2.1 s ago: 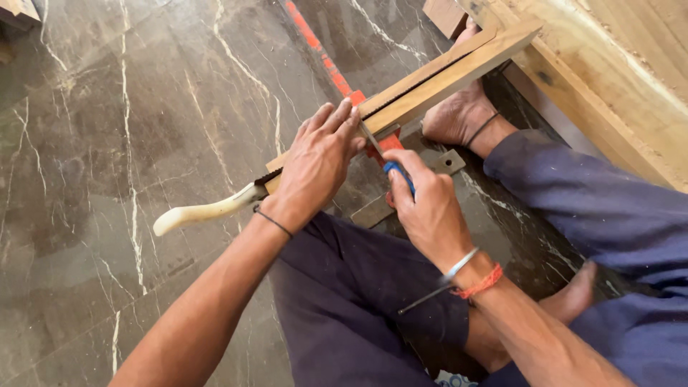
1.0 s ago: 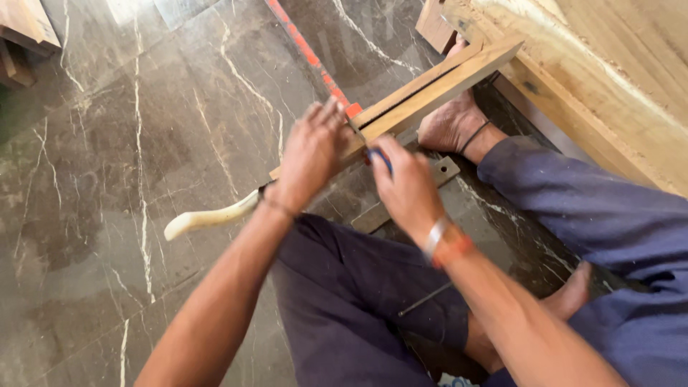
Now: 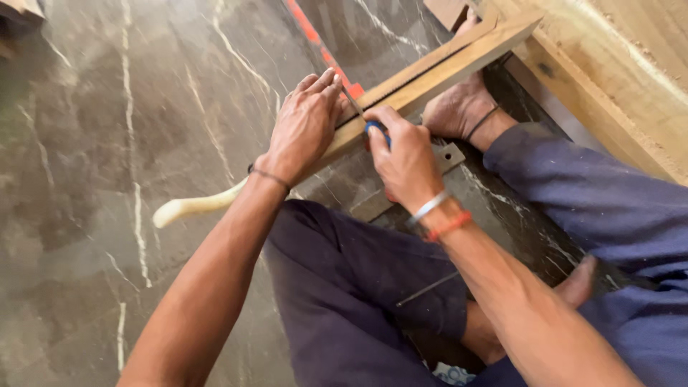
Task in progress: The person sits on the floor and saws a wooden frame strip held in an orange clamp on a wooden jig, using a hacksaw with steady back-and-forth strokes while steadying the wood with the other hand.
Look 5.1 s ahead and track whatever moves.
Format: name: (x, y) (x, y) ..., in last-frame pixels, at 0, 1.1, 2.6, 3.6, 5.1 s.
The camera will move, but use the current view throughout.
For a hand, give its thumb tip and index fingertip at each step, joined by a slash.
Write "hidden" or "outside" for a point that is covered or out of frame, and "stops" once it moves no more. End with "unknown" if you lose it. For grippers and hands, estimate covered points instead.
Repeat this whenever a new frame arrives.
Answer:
blue-handled metal file: (364, 118) (370, 129) (392, 135) (392, 130) (394, 140)
left hand: (343, 104)/(339, 87) (347, 106)/(343, 84) (369, 122)/(363, 85) (372, 117)/(363, 92) (367, 124)/(360, 90)
right hand: (368, 123)/(364, 114) (376, 135)/(372, 122) (400, 145)/(390, 131) (398, 144)/(391, 131) (402, 155)/(395, 136)

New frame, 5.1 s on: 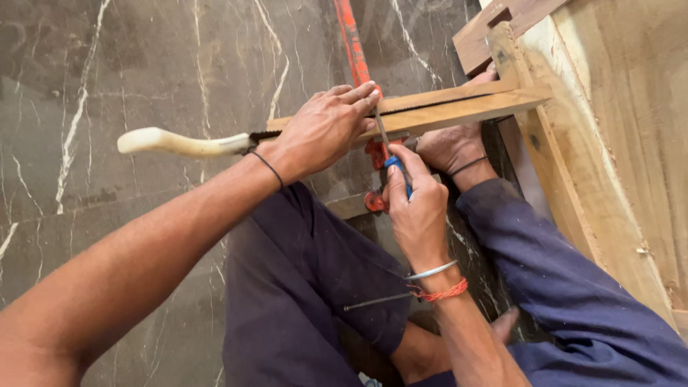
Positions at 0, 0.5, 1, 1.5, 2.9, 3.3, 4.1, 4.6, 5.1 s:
blue-handled metal file: (388, 152) (385, 154) (381, 145) (382, 124) (374, 132) (376, 158) (378, 136) stops
left hand: (367, 126)/(372, 92) (369, 133)/(368, 105) (365, 124)/(366, 97) (367, 99)/(370, 69) (355, 112)/(355, 86) (358, 135)/(360, 112) (362, 115)/(364, 91) (360, 110)/(360, 85) (361, 108)/(366, 78)
right hand: (395, 168)/(393, 148) (393, 167)/(392, 148) (389, 164)/(386, 149) (388, 138)/(386, 123) (382, 140)/(380, 129) (384, 177)/(381, 160) (384, 150)/(381, 135) (380, 135)/(378, 127) (380, 137)/(380, 122)

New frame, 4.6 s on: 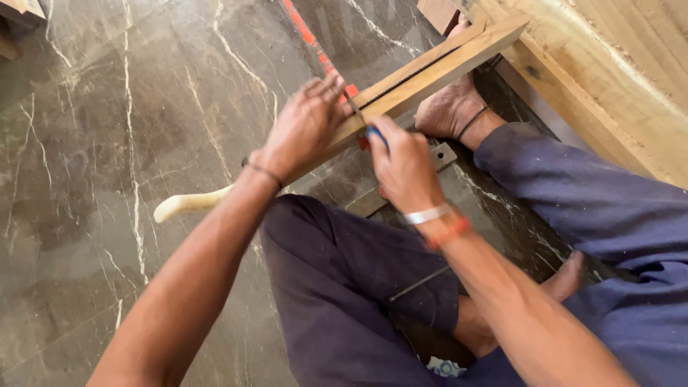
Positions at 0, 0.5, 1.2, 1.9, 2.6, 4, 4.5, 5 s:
blue-handled metal file: (365, 124) (365, 129) (372, 144) (352, 111) (373, 143) (361, 126) (362, 113) (371, 134)
left hand: (349, 112)/(342, 90) (349, 111)/(344, 82) (348, 131)/(343, 100) (334, 94)/(332, 66) (346, 131)/(343, 98) (346, 110)/(341, 93) (342, 89)/(337, 74) (350, 122)/(343, 94)
right hand: (370, 129)/(367, 122) (368, 131)/(363, 117) (382, 158)/(379, 142) (356, 113)/(351, 104) (380, 154)/(373, 137) (366, 136)/(362, 122) (365, 119)/(362, 103) (379, 148)/(374, 134)

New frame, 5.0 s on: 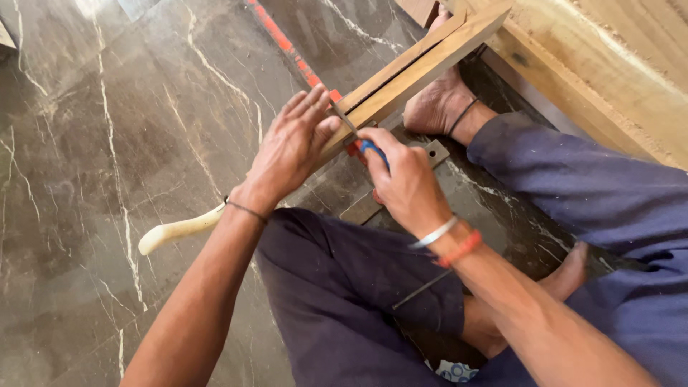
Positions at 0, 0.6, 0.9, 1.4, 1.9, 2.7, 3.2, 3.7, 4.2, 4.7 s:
blue-handled metal file: (359, 138) (372, 155) (345, 119) (349, 124) (350, 124) (361, 120) (357, 138) (356, 135) (352, 129) (357, 141)
left hand: (336, 127)/(326, 99) (346, 146)/(333, 114) (330, 104)/(329, 94) (333, 114)/(333, 100) (340, 113)/(328, 94) (337, 105)/(327, 80) (343, 130)/(328, 102) (345, 131)/(335, 107) (330, 114)/(320, 88) (337, 134)/(330, 111)
right hand: (368, 152)/(362, 138) (381, 166)/(373, 150) (347, 124)/(343, 116) (355, 133)/(349, 119) (353, 129)/(349, 119) (369, 133)/(362, 119) (361, 142)/(353, 126) (362, 143)/(356, 132) stops

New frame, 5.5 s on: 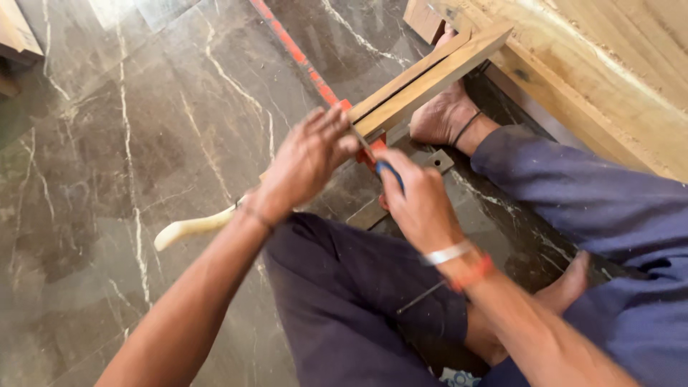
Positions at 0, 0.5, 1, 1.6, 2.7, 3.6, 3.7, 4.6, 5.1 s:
blue-handled metal file: (374, 158) (375, 159) (369, 123) (374, 157) (365, 136) (367, 142) (355, 124) (365, 133) (359, 126)
left hand: (350, 150)/(347, 133) (348, 150)/(346, 134) (338, 103)/(334, 81) (345, 147)/(342, 120) (342, 118)/(336, 96) (349, 133)/(338, 103) (341, 114)/(330, 92) stops
right hand: (385, 171)/(376, 157) (383, 172)/(375, 157) (376, 132)/(371, 116) (382, 165)/(377, 151) (371, 145)/(367, 131) (373, 151)/(368, 137) (358, 130)/(354, 120) (371, 140)/(366, 127) (363, 132)/(360, 118)

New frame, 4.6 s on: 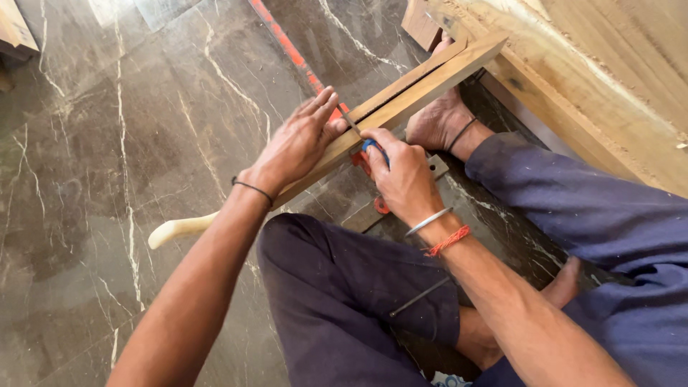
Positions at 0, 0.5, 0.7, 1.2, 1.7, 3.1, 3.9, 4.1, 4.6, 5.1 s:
blue-handled metal file: (361, 137) (356, 130) (376, 158) (377, 159) (378, 162) (366, 122) (353, 128) (371, 151) (375, 160) (366, 125)
left hand: (341, 121)/(331, 92) (340, 118)/(330, 92) (353, 142)/(346, 117) (353, 147)/(348, 123) (353, 148)/(347, 124) (342, 105)/(332, 81) (335, 121)/(333, 110) (347, 141)/(346, 126) (352, 145)/(345, 119) (338, 111)/(330, 85)
right hand: (367, 144)/(362, 131) (360, 135)/(356, 122) (381, 165)/(375, 145) (387, 170)/(379, 155) (389, 177)/(384, 159) (373, 134)/(369, 119) (358, 131)/(352, 120) (379, 163)/(372, 148) (383, 170)/(376, 152) (376, 137)/(371, 123)

